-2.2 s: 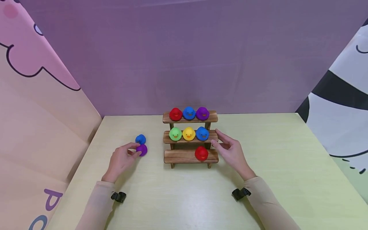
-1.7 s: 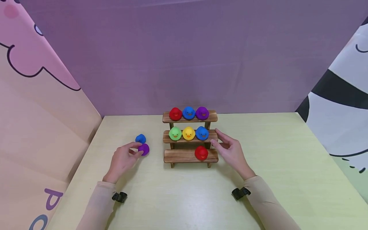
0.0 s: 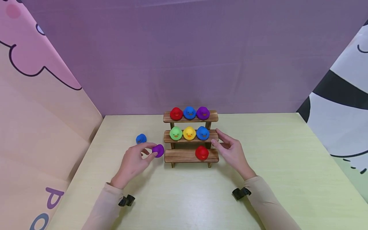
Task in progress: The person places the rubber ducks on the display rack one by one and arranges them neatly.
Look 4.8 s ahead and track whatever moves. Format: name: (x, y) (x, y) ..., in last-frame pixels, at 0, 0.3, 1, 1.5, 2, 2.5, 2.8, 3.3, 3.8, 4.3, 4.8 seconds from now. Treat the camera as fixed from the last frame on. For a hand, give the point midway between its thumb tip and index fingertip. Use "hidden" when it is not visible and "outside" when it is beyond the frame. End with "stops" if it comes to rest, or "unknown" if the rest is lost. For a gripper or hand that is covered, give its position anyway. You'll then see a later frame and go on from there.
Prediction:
purple rubber duck: (159, 151) (162, 151) (174, 153) (185, 154) (188, 153) stops
left hand: (165, 149) (168, 149) (180, 151) (191, 151) (195, 151) (197, 151) (197, 151) (195, 151) (182, 149) (171, 145) (156, 138)

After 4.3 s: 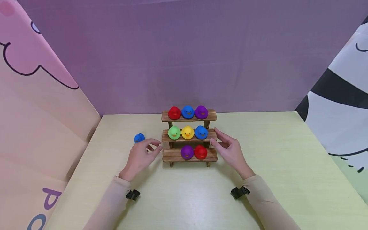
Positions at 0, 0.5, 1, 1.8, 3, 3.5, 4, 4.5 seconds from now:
blue rubber duck: (139, 138) (139, 138) (139, 139) (140, 139) (147, 143) (153, 146) (157, 150) (168, 153)
left hand: (169, 144) (154, 137) (149, 136) (147, 136) (154, 141) (161, 145) (165, 148) (175, 150)

